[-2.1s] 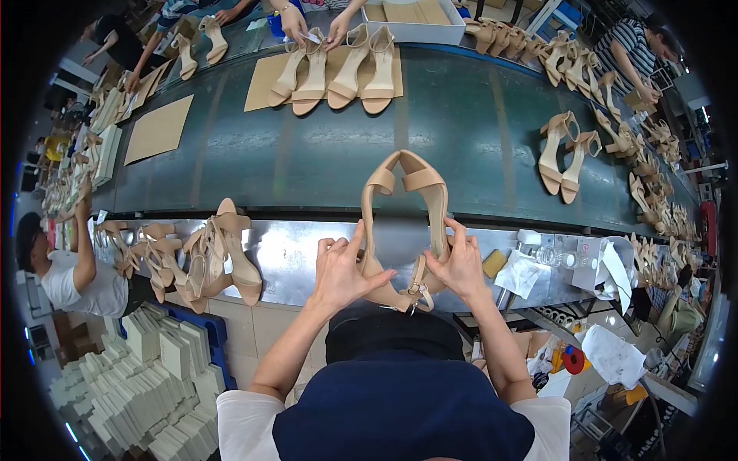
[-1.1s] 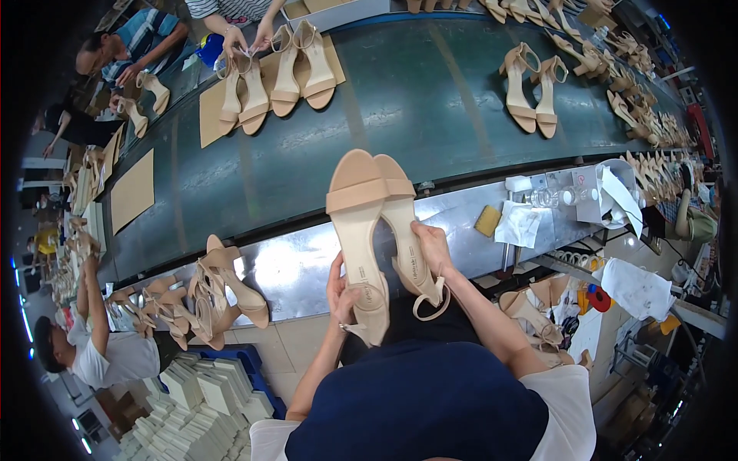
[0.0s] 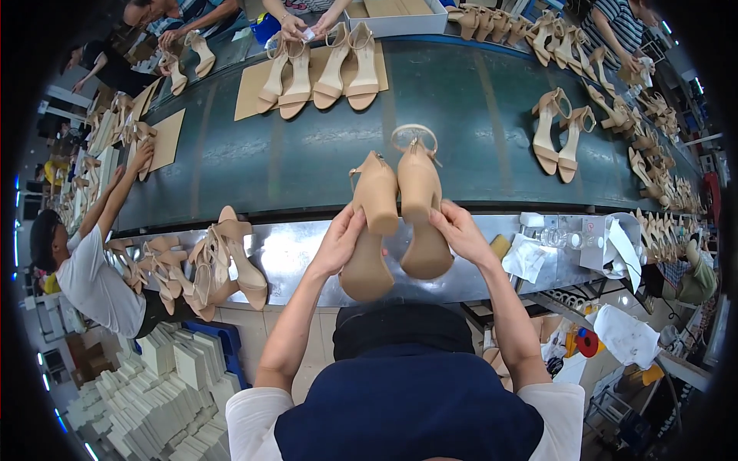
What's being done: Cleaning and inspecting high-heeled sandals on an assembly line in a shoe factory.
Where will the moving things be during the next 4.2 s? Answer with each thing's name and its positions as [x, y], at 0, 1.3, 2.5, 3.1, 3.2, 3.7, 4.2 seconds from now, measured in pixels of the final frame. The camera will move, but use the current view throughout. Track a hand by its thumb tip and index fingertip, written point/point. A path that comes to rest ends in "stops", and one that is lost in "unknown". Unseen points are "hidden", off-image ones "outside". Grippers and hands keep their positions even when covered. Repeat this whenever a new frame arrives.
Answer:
beige high-heeled sandal: [371, 228] [359, 260] [394, 265] [417, 256] [415, 257] [415, 259] [423, 261]
beige high-heeled sandal: [422, 210] [407, 249] [434, 256] [457, 255] [455, 255] [457, 258] [463, 262]
small white cloth: hidden hidden hidden [611, 264] [613, 262] [596, 267] [570, 313]
left hand: [364, 210]/[378, 204] [328, 219]/[368, 208] [374, 218]/[409, 202] [404, 211]/[445, 202] [402, 210]/[443, 203] [406, 212]/[446, 205] [419, 213]/[455, 212]
right hand: [427, 214]/[427, 219] [405, 215]/[395, 226] [594, 251]/[598, 254] [617, 274]/[618, 275] [619, 274]/[620, 275] [602, 280]/[604, 282] [581, 314]/[585, 298]

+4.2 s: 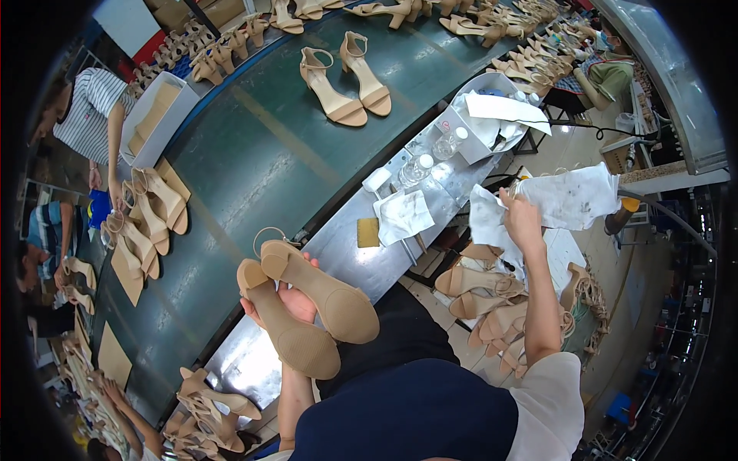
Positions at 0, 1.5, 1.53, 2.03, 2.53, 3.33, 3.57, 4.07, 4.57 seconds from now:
beige high-heeled sandal: [286, 323] [266, 345] [265, 346] [260, 356] [258, 358] [264, 360] [263, 357] [248, 357] [208, 370]
beige high-heeled sandal: [321, 292] [277, 309] [276, 310] [263, 323] [258, 325] [276, 334] [274, 331] [258, 325] [198, 326]
small white cloth: [490, 219] [291, 372] [292, 373] [298, 367] [303, 366] [330, 334] [326, 333] [502, 140] [414, 259]
left hand: [243, 300]/[285, 257] [247, 320]/[273, 268] [247, 321]/[272, 269] [243, 326]/[265, 272] [238, 332]/[257, 282] [241, 335]/[262, 291] [239, 334]/[262, 289] [218, 332]/[239, 285] [192, 337]/[195, 262]
right hand: [503, 210]/[494, 193] [302, 341]/[299, 338] [307, 342]/[304, 339] [317, 328]/[317, 324] [321, 334]/[320, 327] [335, 305]/[316, 288] [334, 305]/[319, 289] [497, 139]/[502, 130] [297, 284]/[277, 302]

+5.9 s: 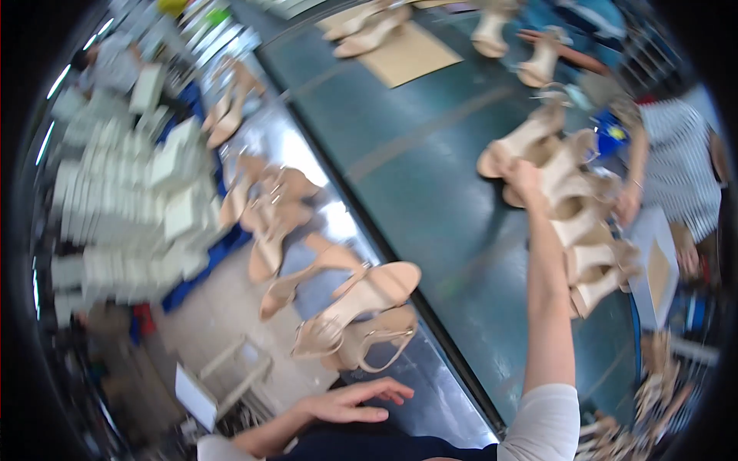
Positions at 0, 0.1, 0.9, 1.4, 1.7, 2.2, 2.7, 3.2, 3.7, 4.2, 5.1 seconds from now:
beige high-heeled sandal: [551, 168] [566, 164] [547, 168] stops
beige ankle-strap sandal: [263, 198] [263, 198] [263, 198] [263, 198] [263, 198] [290, 202] [268, 208] [253, 144] [512, 107] [430, 384] outside
beige ankle-strap sandal: [240, 190] [240, 190] [240, 190] [240, 190] [240, 190] [258, 178] [265, 165] [285, 100] [619, 34] [453, 448] hidden
left hand: [390, 421]/[413, 396] [384, 424]/[409, 396] [328, 329]/[338, 309] [299, 224]/[280, 206] [287, 230]/[285, 212] [278, 219]/[261, 194] [265, 188]/[270, 168] [249, 96]/[251, 92] outside [463, 389]/[471, 397] unknown
right hand: [504, 161]/[518, 169] [504, 160]/[520, 166] [379, 401]/[383, 388] [447, 425]/[455, 417] [433, 416]/[441, 408] [420, 409]/[430, 399] [408, 408]/[420, 402] [397, 409]/[410, 401] [462, 448]/[473, 436] [436, 401]/[446, 388] outside/[592, 442]

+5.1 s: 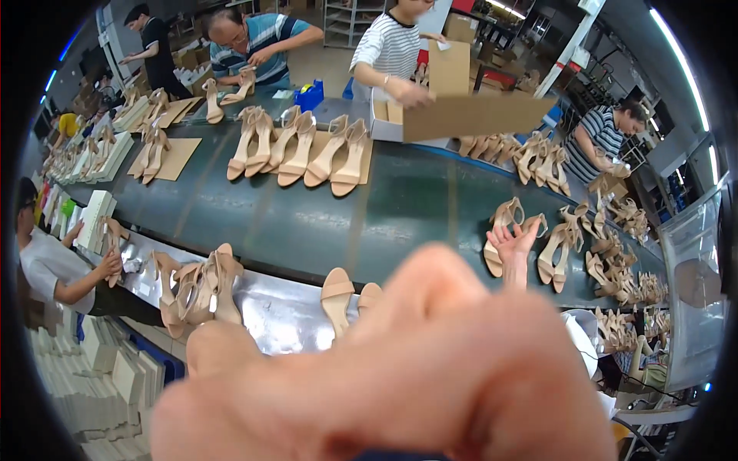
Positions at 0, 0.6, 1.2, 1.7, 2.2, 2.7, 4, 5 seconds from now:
beige ankle-strap sandal: [338, 302] [338, 302] [340, 320] [358, 331] [355, 334] [353, 335] [364, 326] [364, 326]
beige ankle-strap sandal: [370, 300] [370, 300] [378, 280] [402, 300] [410, 308] [403, 316] [394, 332] [394, 332]
stained white cloth: [478, 346] [478, 346] [478, 346] [478, 346] [478, 346] [478, 346] [507, 394] [484, 381]
left hand: [443, 260]/[452, 231] [338, 412]/[362, 396] [337, 333]/[341, 329] [358, 341]/[358, 337] [359, 355]/[356, 344] [352, 354]/[356, 344] [412, 297]/[422, 279] [386, 321]/[387, 294]
right hand: [533, 223]/[507, 228] [468, 231]/[461, 241] [383, 346]/[389, 327] [395, 355]/[402, 340] [386, 374]/[390, 353] [395, 363]/[391, 352] [525, 383]/[525, 379] [500, 359]/[509, 349]

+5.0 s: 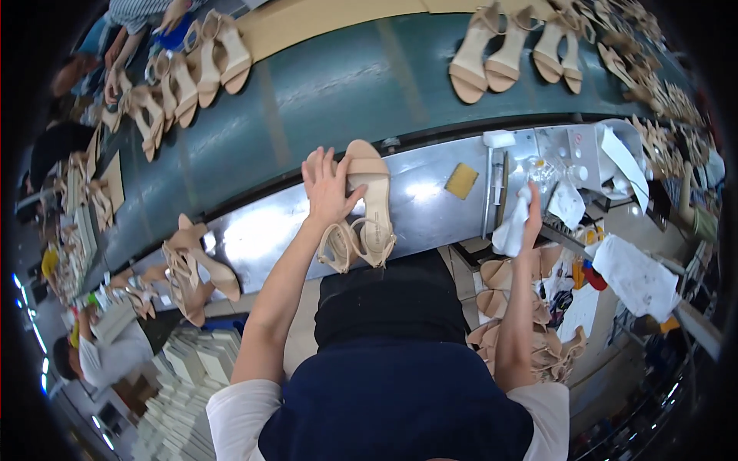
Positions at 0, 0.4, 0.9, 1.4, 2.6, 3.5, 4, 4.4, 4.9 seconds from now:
beige ankle-strap sandal: [372, 202] [372, 202] [372, 202] [376, 202] hidden [387, 202] stops
stained white cloth: [512, 228] [564, 192] [412, 226] [406, 224] [411, 232] [406, 206] [408, 213] [422, 221] [426, 231]
left hand: [363, 188]/[348, 156] [383, 198]/[374, 160] stops
right hand: [527, 194]/[535, 178] [566, 157]/[566, 148] [388, 231]/[390, 228] [391, 232]/[392, 229] [389, 234]/[391, 230] [391, 227]/[390, 225] [398, 219]/[395, 214] [398, 209]/[399, 194] [405, 226]/[406, 210]

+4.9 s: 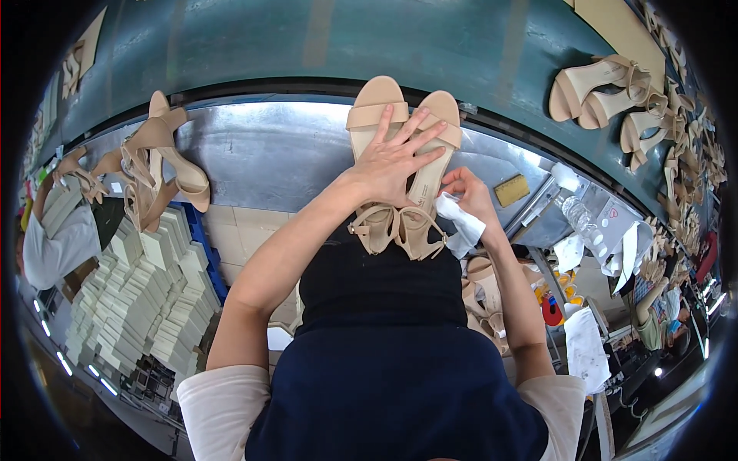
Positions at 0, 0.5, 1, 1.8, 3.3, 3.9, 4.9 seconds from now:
beige ankle-strap sandal: [429, 173] [428, 173] [416, 171] [427, 165] [454, 179] [454, 178] [457, 163]
stained white cloth: [460, 224] [463, 220] [478, 209] [570, 250] [469, 175] [477, 170] [534, 145]
left hand: [413, 215]/[443, 154] [420, 218]/[442, 154] [421, 221]/[438, 159] [411, 256]/[425, 225] [424, 196]/[430, 177] [424, 198]/[430, 177] [426, 162]/[436, 144]
right hand: [438, 202]/[445, 185] [438, 197]/[442, 189] [490, 188]/[490, 180] [594, 236]/[594, 226] [450, 211]/[448, 207] [455, 210]/[454, 205] [495, 168]/[501, 163]

